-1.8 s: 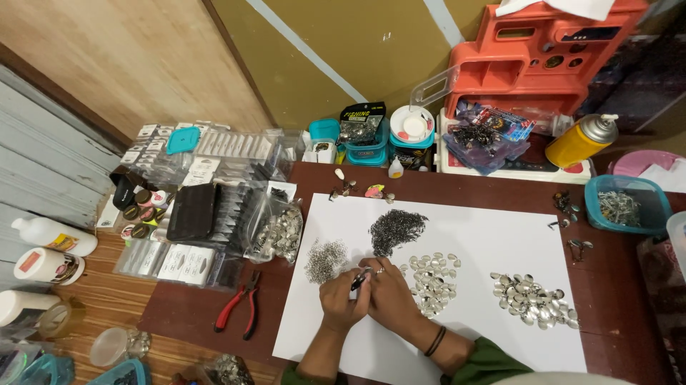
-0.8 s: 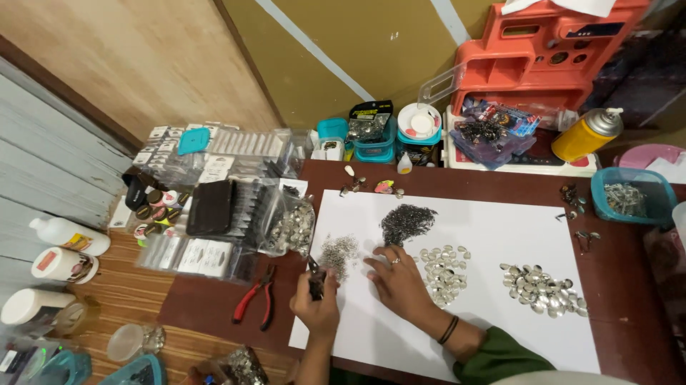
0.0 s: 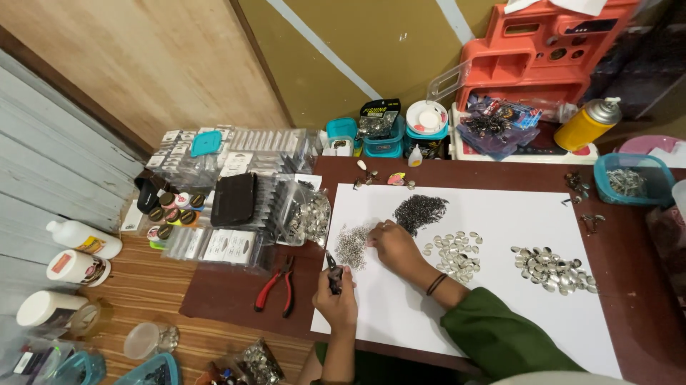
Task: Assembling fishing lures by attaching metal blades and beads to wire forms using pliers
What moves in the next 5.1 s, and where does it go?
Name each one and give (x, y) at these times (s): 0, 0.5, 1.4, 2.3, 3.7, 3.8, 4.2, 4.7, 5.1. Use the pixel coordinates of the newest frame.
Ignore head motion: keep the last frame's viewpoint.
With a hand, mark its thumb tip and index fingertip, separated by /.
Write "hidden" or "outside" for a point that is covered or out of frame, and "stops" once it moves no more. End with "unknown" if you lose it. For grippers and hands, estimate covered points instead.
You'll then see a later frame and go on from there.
small black pliers: (333, 273) (337, 277) (339, 267) (349, 267) (438, 296) stops
left hand: (348, 270)/(344, 270) (351, 274)/(349, 273) (350, 265)/(346, 270) (358, 268)/(355, 273) (443, 301)/(446, 290) (441, 303)/(444, 292) (437, 305)/(434, 290) (436, 305)/(431, 290) (438, 302)/(444, 300)
right hand: (376, 239)/(371, 246) (423, 258)/(412, 246) (430, 272)/(424, 256) (438, 275)/(433, 263) (450, 279)/(453, 247) (449, 280)/(452, 247) (444, 279)/(446, 249) stops

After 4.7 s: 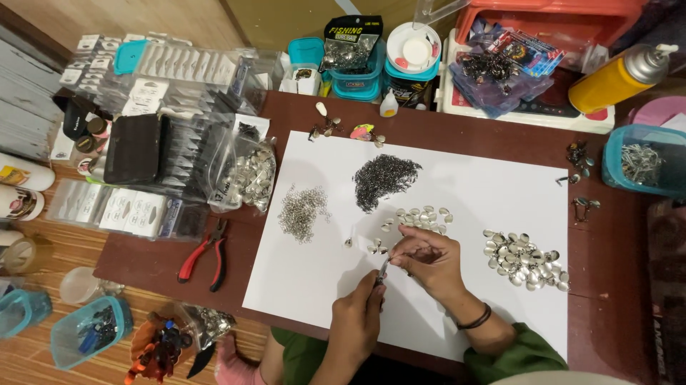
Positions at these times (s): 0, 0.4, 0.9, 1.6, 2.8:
small black pliers: (379, 278) (380, 282) (377, 282) (347, 279) (344, 277)
left hand: (380, 292)/(378, 274) (383, 289)/(391, 286) (377, 288)/(386, 290) (347, 285)/(358, 287) (343, 280)/(354, 283)
right hand: (394, 263)/(401, 227) (392, 264)/(399, 227) (393, 255)/(397, 232) (399, 233)/(396, 218) (400, 204)/(392, 211)

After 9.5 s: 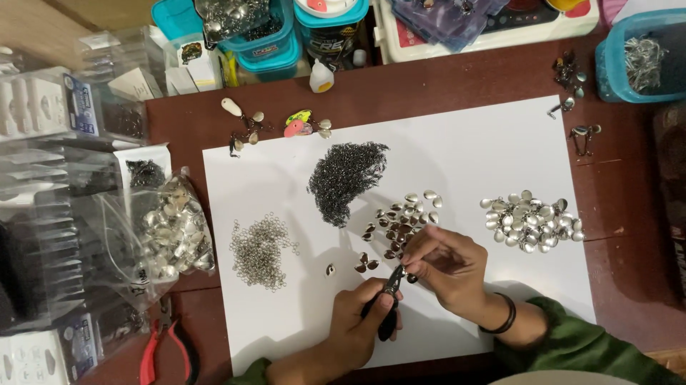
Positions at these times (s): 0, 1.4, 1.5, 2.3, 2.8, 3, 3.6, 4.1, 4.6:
left hand: (389, 295)/(399, 302) (390, 314)/(397, 305) (387, 309)/(394, 302) (390, 302)/(396, 299) stops
right hand: (409, 269)/(431, 225) (399, 282)/(412, 203) (405, 275)/(415, 198) (408, 270)/(423, 196) (408, 269)/(409, 194) (408, 271)/(410, 192) stops

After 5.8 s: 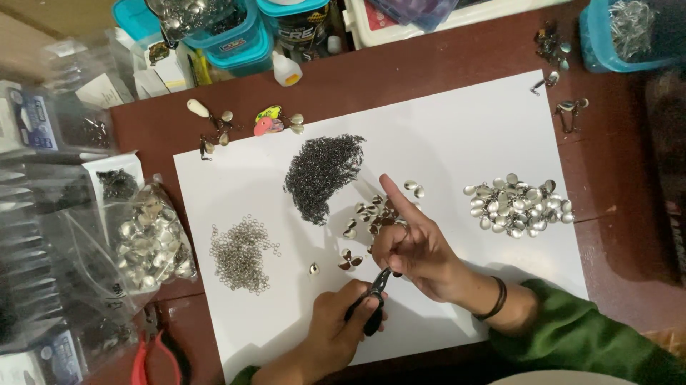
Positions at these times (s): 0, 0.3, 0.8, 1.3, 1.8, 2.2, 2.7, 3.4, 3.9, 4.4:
small black pliers: (375, 290) (374, 291) (371, 288) (373, 288) (371, 287) (365, 286) (372, 292) (385, 307) (393, 335) (388, 340)
left hand: (374, 299)/(382, 303) (373, 302)/(380, 305) (370, 298)/(376, 297) (373, 299)/(382, 299) (370, 297)/(377, 301) (363, 295)/(374, 293) (371, 302)/(377, 303) (379, 321)/(381, 316) (386, 344)/(384, 332) (382, 346)/(384, 338)
right hand: (387, 266)/(380, 181) (388, 266)/(382, 179) (386, 266)/(384, 181) (384, 263)/(387, 178) (385, 264)/(386, 180) (386, 253)/(376, 204) (387, 251)/(390, 259) (367, 256)/(363, 250) (310, 252)/(289, 248) (286, 251)/(267, 244)

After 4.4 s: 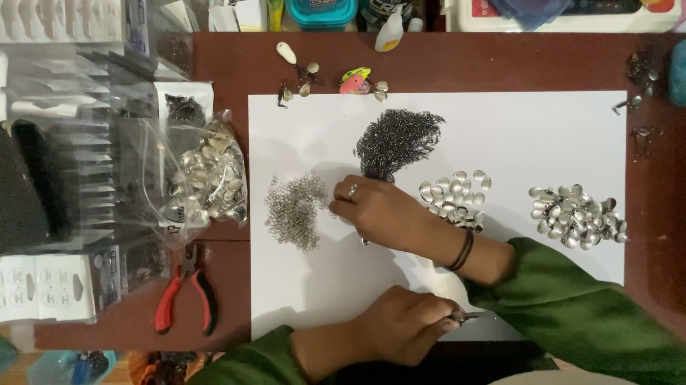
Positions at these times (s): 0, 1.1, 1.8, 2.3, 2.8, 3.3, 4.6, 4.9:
small black pliers: (459, 317) (450, 292) (442, 266) stops
left hand: (451, 322)/(455, 314) (441, 303)/(452, 294) (438, 279)/(446, 276) (437, 282)/(446, 280) (438, 278)/(444, 276) (436, 277)/(445, 269) (437, 280)/(441, 277) (437, 279)/(442, 276)
right hand: (353, 215)/(336, 205) (419, 219)/(410, 221) (465, 239)/(468, 242) (465, 249)/(470, 248) (455, 251)/(457, 244) stops

